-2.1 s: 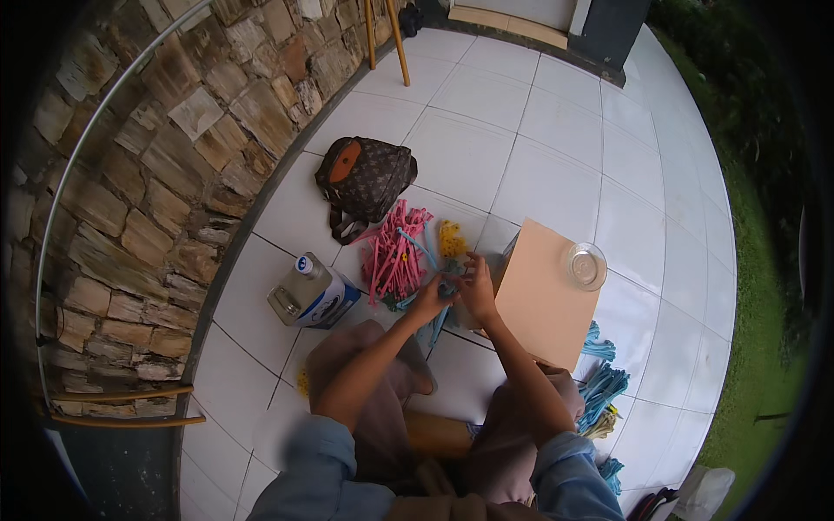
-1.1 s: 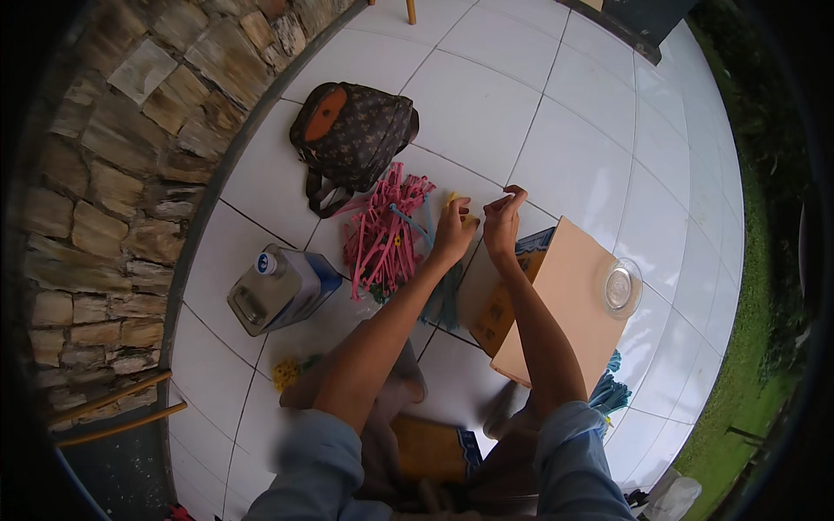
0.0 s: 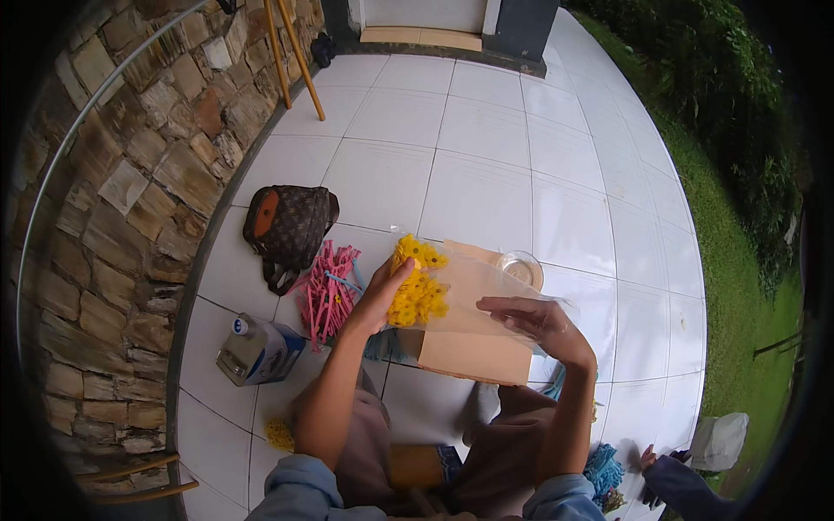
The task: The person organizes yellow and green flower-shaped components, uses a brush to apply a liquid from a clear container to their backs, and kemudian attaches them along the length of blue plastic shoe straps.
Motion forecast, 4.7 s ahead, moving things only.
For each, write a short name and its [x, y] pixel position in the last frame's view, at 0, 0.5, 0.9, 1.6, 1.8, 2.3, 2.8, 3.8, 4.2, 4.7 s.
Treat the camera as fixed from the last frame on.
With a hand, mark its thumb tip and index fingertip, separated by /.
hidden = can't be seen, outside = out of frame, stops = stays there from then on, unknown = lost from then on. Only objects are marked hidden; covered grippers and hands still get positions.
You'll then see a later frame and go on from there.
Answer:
clear plastic bag of yellow flowers: [433, 283] [445, 298] [445, 297] [435, 291] [436, 290] [436, 294] [438, 283] [420, 289] [413, 292] [413, 292]
left hand: [411, 256]/[423, 253] [433, 266]/[447, 261] [437, 265]/[450, 262] [423, 257]/[437, 255] [420, 258]/[435, 253] [413, 261]/[434, 249] [434, 264]/[432, 250] [423, 259]/[430, 254] [481, 305]/[480, 298] [498, 302]/[497, 297]
right hand: [505, 322]/[488, 303] [470, 325]/[462, 287] [474, 312]/[469, 288] [464, 321]/[463, 293] [471, 315]/[474, 288] [477, 336]/[495, 293] [514, 300]/[522, 265] [442, 278]/[455, 245] [493, 305]/[518, 269] [503, 309]/[538, 273]

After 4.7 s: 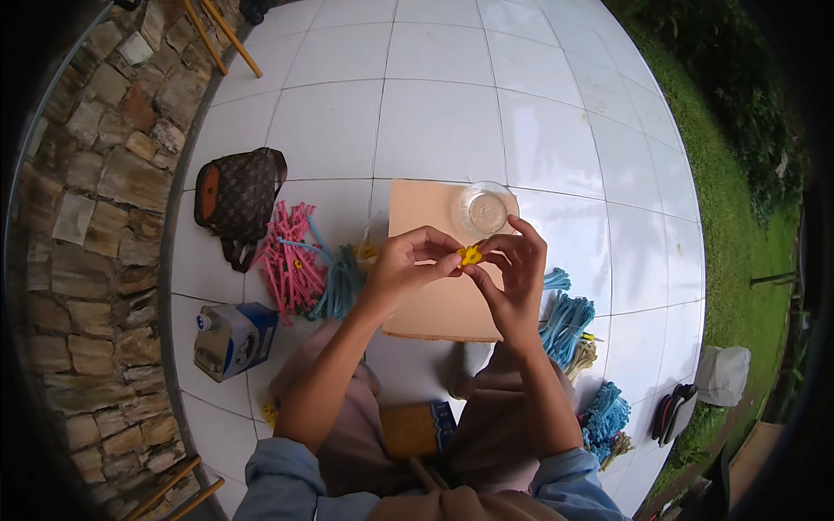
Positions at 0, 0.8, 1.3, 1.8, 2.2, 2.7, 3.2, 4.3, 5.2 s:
clear plastic bag of yellow flowers: [366, 251] [366, 251] [366, 251] [366, 251] [366, 251] [366, 251] hidden [352, 265] [296, 214]
small yellow flower: hidden hidden hidden hidden hidden hidden [436, 269] [434, 287] [434, 287]
small yellow flower: hidden hidden hidden hidden hidden hidden [401, 253] [420, 279] [420, 279]
left hand: [457, 258]/[457, 250] [430, 242]/[432, 241] [436, 247]/[437, 251] [393, 216]/[396, 226] [414, 230]/[415, 230] [430, 238]/[430, 237] [405, 244]/[397, 242] [281, 221]/[285, 230] [296, 200]/[323, 207]
right hand: [464, 267]/[505, 218] [451, 252]/[467, 231] [452, 262]/[472, 250] [445, 261]/[459, 242] [446, 242]/[454, 229] [442, 252]/[459, 236] [441, 281]/[445, 260] [379, 258]/[375, 235] [345, 191]/[347, 168]

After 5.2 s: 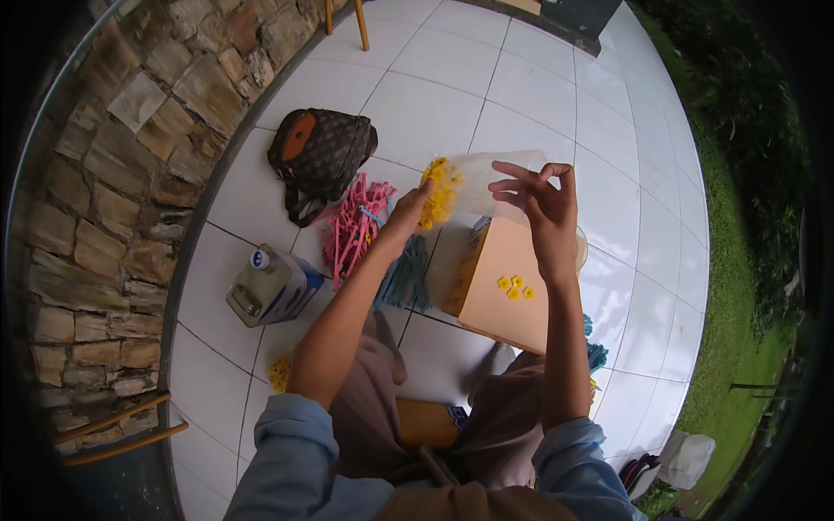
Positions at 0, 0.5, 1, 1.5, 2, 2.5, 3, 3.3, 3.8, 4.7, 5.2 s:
clear plastic bag of yellow flowers: [450, 190] [474, 202] [473, 201] [470, 197] [471, 198] [450, 245] [438, 261] [440, 254] [442, 242] stops
small yellow flower: hidden hidden hidden hidden hidden hidden hidden hidden [523, 255] [533, 249] [538, 246]
small yellow flower: hidden hidden hidden hidden hidden hidden hidden hidden [553, 258] [523, 267] [510, 271]
left hand: [426, 178]/[435, 194] [469, 203]/[465, 189] [480, 213]/[470, 189] [481, 212]/[472, 195] [477, 212]/[452, 186] [446, 217]/[443, 214] [440, 238]/[439, 234] [473, 228]/[469, 220] [523, 256]/[518, 249] [541, 268]/[540, 259] [536, 242]/[534, 238]
right hand: [523, 190]/[538, 174] [505, 216]/[515, 209] [494, 216]/[508, 200] [492, 213]/[507, 201] [499, 216]/[507, 207] [486, 230]/[487, 218] [472, 226]/[472, 216] [493, 232]/[498, 225] [557, 261]/[569, 248] [545, 268]/[556, 257] [569, 269]/[566, 250]

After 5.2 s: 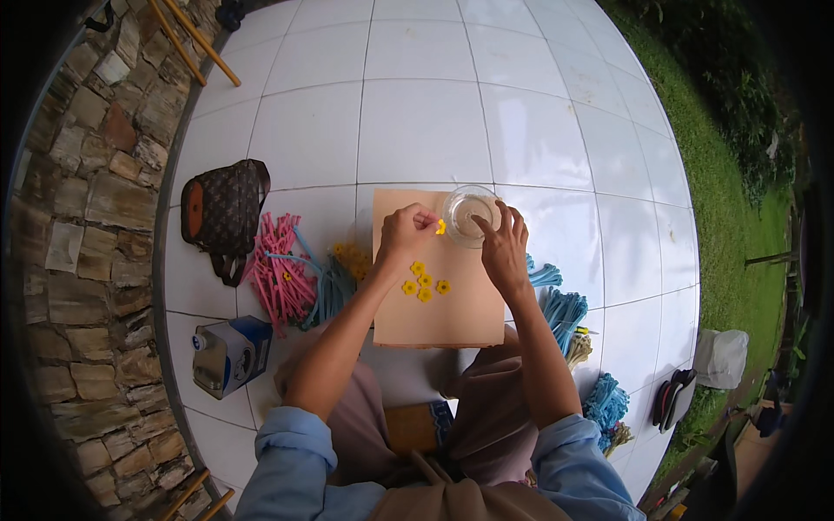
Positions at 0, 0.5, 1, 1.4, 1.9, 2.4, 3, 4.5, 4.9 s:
small yellow flower: [440, 227] [440, 227] [443, 211] [445, 212] [414, 217] [405, 219] hidden hidden [404, 218]
small yellow flower: [417, 268] [417, 268] [417, 268] [417, 268] [417, 268] [418, 267] [432, 217] [431, 204] [391, 231]
left hand: [436, 224]/[433, 220] [434, 226]/[434, 219] [436, 213]/[436, 210] [436, 214]/[438, 211] [408, 216]/[405, 215] [396, 210]/[389, 209] [427, 217]/[427, 214] [424, 209]/[418, 201] [388, 229]/[386, 224]
right hand: [491, 237]/[480, 217] [487, 240]/[474, 224] [472, 235]/[459, 212] [468, 236]/[454, 212] [470, 232]/[473, 209] [426, 268]/[422, 243] [481, 231]/[473, 213] [460, 229]/[440, 206] [486, 220]/[481, 194]

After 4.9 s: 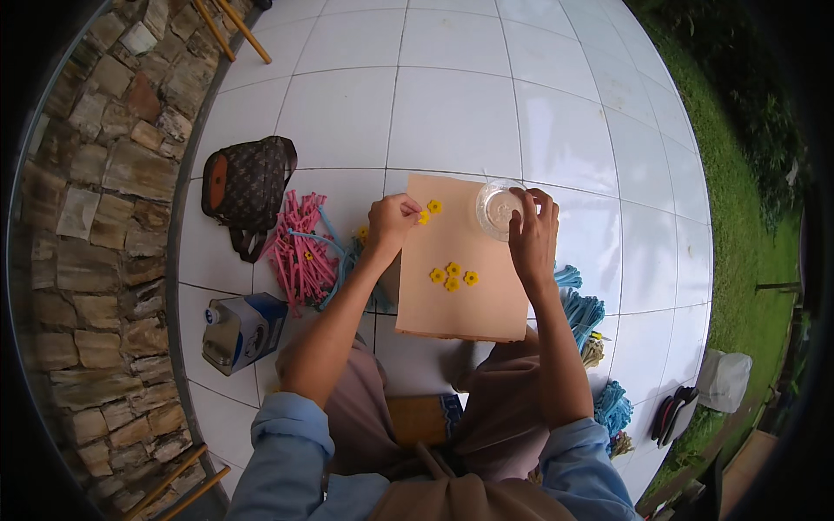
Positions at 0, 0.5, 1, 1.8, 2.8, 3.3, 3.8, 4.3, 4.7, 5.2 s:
small yellow flower: [452, 268] [452, 268] [456, 268] [467, 202] [466, 206] [455, 211] stops
small yellow flower: [438, 276] [438, 276] [438, 276] [438, 276] [438, 276] [438, 276] [438, 276] [438, 276] [471, 210] [479, 207]
left hand: [419, 215]/[417, 209] [450, 236]/[447, 225] [450, 270]/[450, 259] [458, 203]/[454, 194] [456, 202]/[454, 198] [451, 209]/[452, 206] [439, 221]/[438, 217] [433, 268]/[437, 261] [460, 209]/[460, 202] [464, 210]/[466, 202]
right hand: [519, 214]/[517, 188] [517, 231]/[511, 212] [515, 234]/[507, 215] [505, 225]/[489, 199] [514, 216]/[506, 190] [530, 214]/[535, 194] [515, 241]/[501, 219] [529, 231]/[517, 208] [524, 238]/[508, 212] [504, 238]/[483, 209]

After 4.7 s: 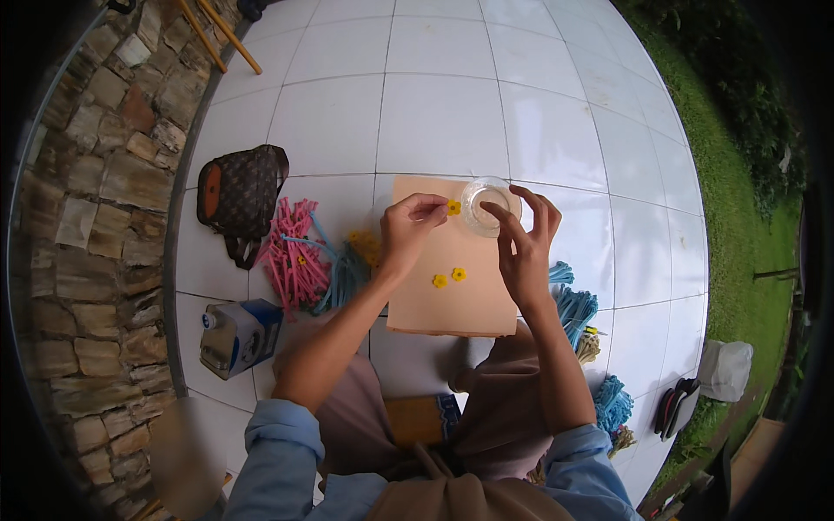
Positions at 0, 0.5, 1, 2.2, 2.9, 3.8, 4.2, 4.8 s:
small yellow flower: [459, 275] [459, 275] [459, 275] [459, 275] [459, 275] [459, 275] [459, 275] [462, 242]
small yellow flower: [439, 280] [439, 280] [439, 280] [439, 280] [448, 214] [450, 217] [450, 224] [446, 226]
small yellow flower: [453, 207] [461, 204] [456, 206] [427, 230] stops
left hand: [444, 207]/[444, 201] [448, 208]/[450, 200] [445, 206]/[447, 202] [436, 286]/[437, 271] [437, 218]/[439, 214] [439, 217]/[442, 213] [449, 226]/[450, 222] [460, 273]/[458, 259]
right hand: [507, 231]/[489, 207] [488, 233]/[465, 205] [515, 215]/[513, 192] [501, 236]/[487, 217] [486, 229]/[467, 208] [490, 227]/[471, 204] [516, 222]/[508, 204] [501, 238]/[485, 217]

